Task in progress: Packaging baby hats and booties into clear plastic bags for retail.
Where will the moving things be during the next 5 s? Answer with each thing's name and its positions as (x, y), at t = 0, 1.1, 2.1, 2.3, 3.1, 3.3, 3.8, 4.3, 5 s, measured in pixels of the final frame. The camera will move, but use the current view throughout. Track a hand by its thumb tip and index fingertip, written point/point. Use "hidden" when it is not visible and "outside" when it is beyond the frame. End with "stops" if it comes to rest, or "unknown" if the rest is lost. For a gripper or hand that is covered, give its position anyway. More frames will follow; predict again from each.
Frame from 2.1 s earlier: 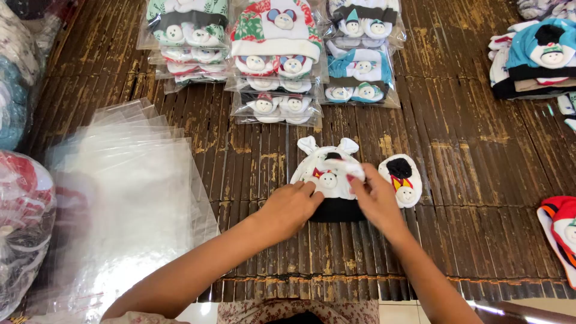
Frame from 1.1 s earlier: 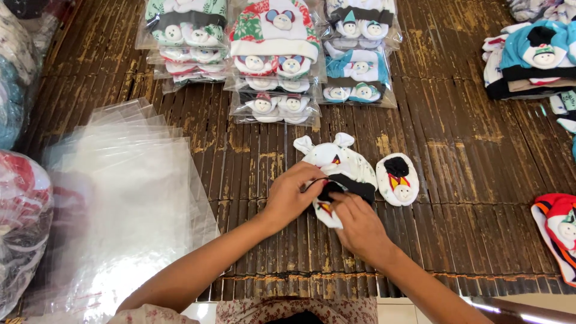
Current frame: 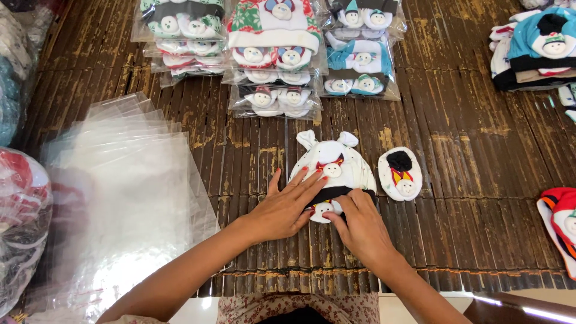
white bootie with bunny face: (400, 174) (400, 174) (400, 174) (399, 171) (403, 185) (347, 210) (354, 213) (361, 217) (354, 217)
left hand: (308, 211)/(323, 179) (312, 217)/(315, 200) (301, 196)/(316, 185) (325, 194)/(332, 186) (342, 189)/(344, 186) (341, 184)/(343, 183) (350, 195)/(347, 194) (344, 207)/(352, 194) (340, 210)/(354, 189)
right hand: (328, 214)/(336, 205) (329, 221)/(334, 205) (384, 184)/(379, 180) (408, 199)/(399, 180) (398, 192)/(407, 182) (354, 229)/(340, 213) (351, 220)/(350, 201) (367, 222)/(372, 212) (359, 215)/(361, 211)

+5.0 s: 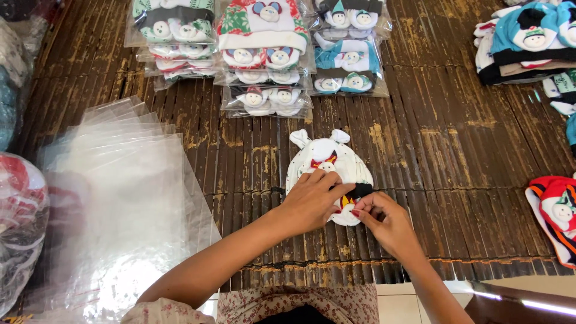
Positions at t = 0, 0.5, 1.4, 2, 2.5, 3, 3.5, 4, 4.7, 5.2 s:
left hand: (335, 207)/(348, 186) (337, 207)/(345, 189) (312, 218)/(317, 212) (308, 216)/(309, 215) (310, 228)/(306, 226) (306, 209)/(310, 209) (308, 216)/(306, 214) (307, 214)/(304, 213) (320, 208)/(332, 202) (312, 213)/(320, 200)
right hand: (354, 212)/(356, 208) (356, 202)/(358, 201) (345, 203)/(349, 202) (328, 198)/(325, 191) (330, 200)/(326, 193) (327, 204)/(325, 205) (332, 212)/(333, 213) (346, 205)/(328, 205) (358, 202)/(353, 198) (429, 276)/(422, 273)

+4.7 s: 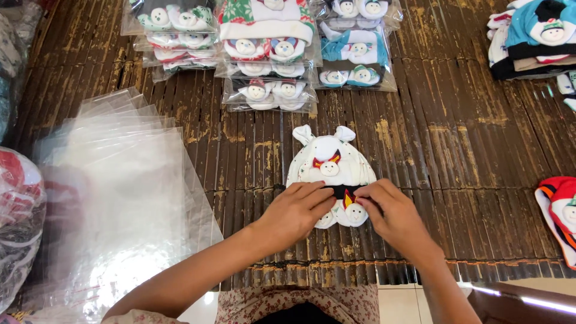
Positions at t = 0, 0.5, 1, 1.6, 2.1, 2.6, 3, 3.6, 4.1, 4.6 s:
white baby hat with ears and black brim: (330, 167) (330, 168) (329, 171) (329, 171) (329, 171) (329, 171) (329, 171) (328, 173) (353, 209) (409, 216)
white bootie with bunny face: (323, 216) (323, 216) (323, 216) (323, 216) (323, 216) (323, 216) (323, 216) (319, 217) (365, 258) (435, 274)
white bootie with bunny face: (354, 212) (352, 212) (352, 212) (352, 212) (352, 212) (352, 212) (352, 212) (353, 213) (395, 236) (460, 266)
clear plastic bag: hidden hidden hidden (183, 216) (268, 162) (290, 154) (287, 153) (285, 154) (282, 156) (289, 163)
left hand: (322, 206)/(334, 200) (313, 211)/(322, 198) (237, 197)/(242, 173) (156, 186)/(154, 181) (302, 187)/(294, 152) (280, 191)/(280, 191) (306, 181)/(303, 177) (303, 177)/(313, 169) (297, 190)/(298, 189) (312, 200)/(324, 194)
right hand: (361, 201)/(355, 196) (433, 280)/(426, 277) (383, 322)/outside (309, 229)/(301, 220) (316, 169)/(312, 171) (370, 162)/(349, 165) (347, 176)/(362, 175) (329, 180)/(337, 169) (365, 208)/(365, 173) (423, 230)/(418, 171)

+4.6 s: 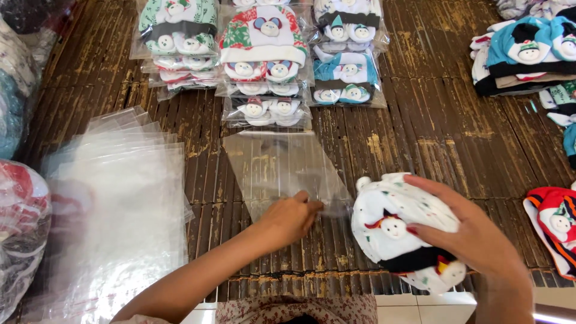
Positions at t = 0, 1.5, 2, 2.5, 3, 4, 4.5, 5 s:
white baby hat with ears and black brim: (400, 225) (331, 222) (333, 224) (329, 224) (324, 221) (310, 191) (319, 192) (309, 174)
white bootie with bunny face: (423, 279) (345, 269) (351, 267) (351, 266) (349, 260) hidden hidden (310, 216)
white bootie with bunny face: (450, 272) (372, 236) (372, 237) (372, 237) (366, 228) (347, 200) (359, 211) (341, 196)
clear plastic bag: (284, 176) (275, 177) (283, 181) (277, 183) (275, 184) (298, 187) (314, 189) (310, 186)
left hand: (308, 212)/(319, 205) (336, 199)/(338, 186) (327, 204)/(332, 186) (330, 227)/(332, 195) (328, 221)/(332, 190) (361, 243)/(369, 208) (359, 248)/(372, 218) (360, 251)/(369, 224)
right hand: (415, 239)/(408, 181) (302, 228)/(303, 200) (345, 236)/(336, 222) (358, 238)/(371, 216) (347, 225)/(353, 207) (360, 213)/(348, 206) (355, 257)/(361, 223) (304, 220)/(300, 192)

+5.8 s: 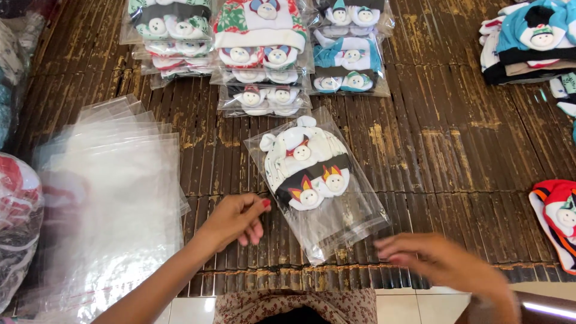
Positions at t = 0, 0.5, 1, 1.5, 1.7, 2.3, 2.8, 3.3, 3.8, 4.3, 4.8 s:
white baby hat with ears and black brim: (305, 157) (310, 159) (306, 156) (309, 155) (306, 157) (302, 153) (333, 147) (378, 46) (356, 50) (357, 68) (353, 64)
white bootie with bunny face: (306, 195) (310, 197) (297, 193) (295, 181) (292, 191) (287, 187) (316, 181) (360, 82) hidden hidden hidden
white bootie with bunny face: (336, 181) (339, 185) (328, 188) (330, 179) (324, 191) (319, 188) (349, 183) (388, 84) (370, 84) (377, 98) (372, 97)
clear plastic bag: (315, 182) (320, 187) (313, 183) (311, 162) (308, 165) (303, 161) (333, 154) (379, 53) (358, 58) (358, 75) (355, 71)
left hand: (267, 207)/(270, 216) (289, 220)/(288, 217) (271, 218)/(271, 215) (256, 193)/(263, 195) (256, 198)/(262, 201) (259, 192)/(250, 178) (289, 178)/(302, 162) (337, 82)/(348, 70) (345, 98)/(361, 72) (361, 117)/(374, 75) (351, 113)/(365, 70)
right hand: (397, 257)/(379, 250) (373, 177)/(373, 183) (362, 195)/(363, 202) (369, 196)/(365, 192) (355, 206)/(351, 203) (352, 185)/(356, 171) (368, 181)/(366, 158) (401, 89)/(406, 62) (384, 85)/(398, 82) (390, 100)/(395, 80) (377, 82)/(375, 64)

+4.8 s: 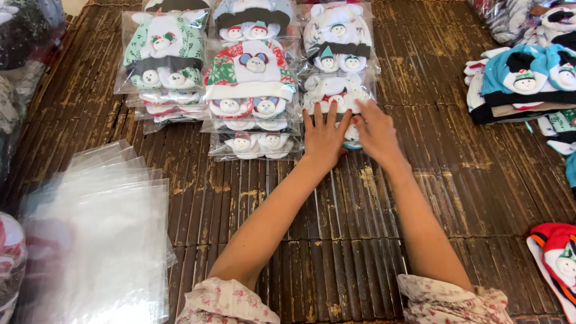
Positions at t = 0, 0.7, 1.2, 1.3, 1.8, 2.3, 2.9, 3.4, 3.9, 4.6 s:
stack of assorted baby hats: (523, 103) (523, 103) (505, 101) (502, 106) (448, 212) (434, 235) stops
blue baby hat with black brim: (537, 76) (537, 76) (510, 82) (510, 87) (456, 196) (460, 211) (456, 182) (296, 231) (281, 247) (281, 238)
blue bootie with snowman face: (522, 74) (522, 74) (515, 83) (509, 90) (429, 192) (434, 202) (447, 182) (295, 247) (269, 255) (270, 245)
blue bootie with snowman face: (563, 70) hidden hidden hidden (485, 197) (503, 222) (484, 188) (390, 219) (298, 250) (332, 227)
left hand: (338, 152)/(348, 111) (334, 160)/(361, 143) (329, 155)/(360, 138) (330, 156)/(358, 140) (329, 157)/(352, 146) (306, 204)/(316, 174) (271, 255)/(277, 224) (247, 218)/(282, 219) (265, 247)/(263, 205) (253, 178)/(259, 175)
right hand: (361, 123)/(358, 105) (472, 119)/(464, 96) (474, 118)/(475, 110) (467, 129)/(466, 120) (385, 214)/(386, 207) (403, 248)/(415, 210) (462, 195)/(473, 190) (305, 264)/(307, 229) (304, 238)/(313, 226) (334, 216)/(341, 204)

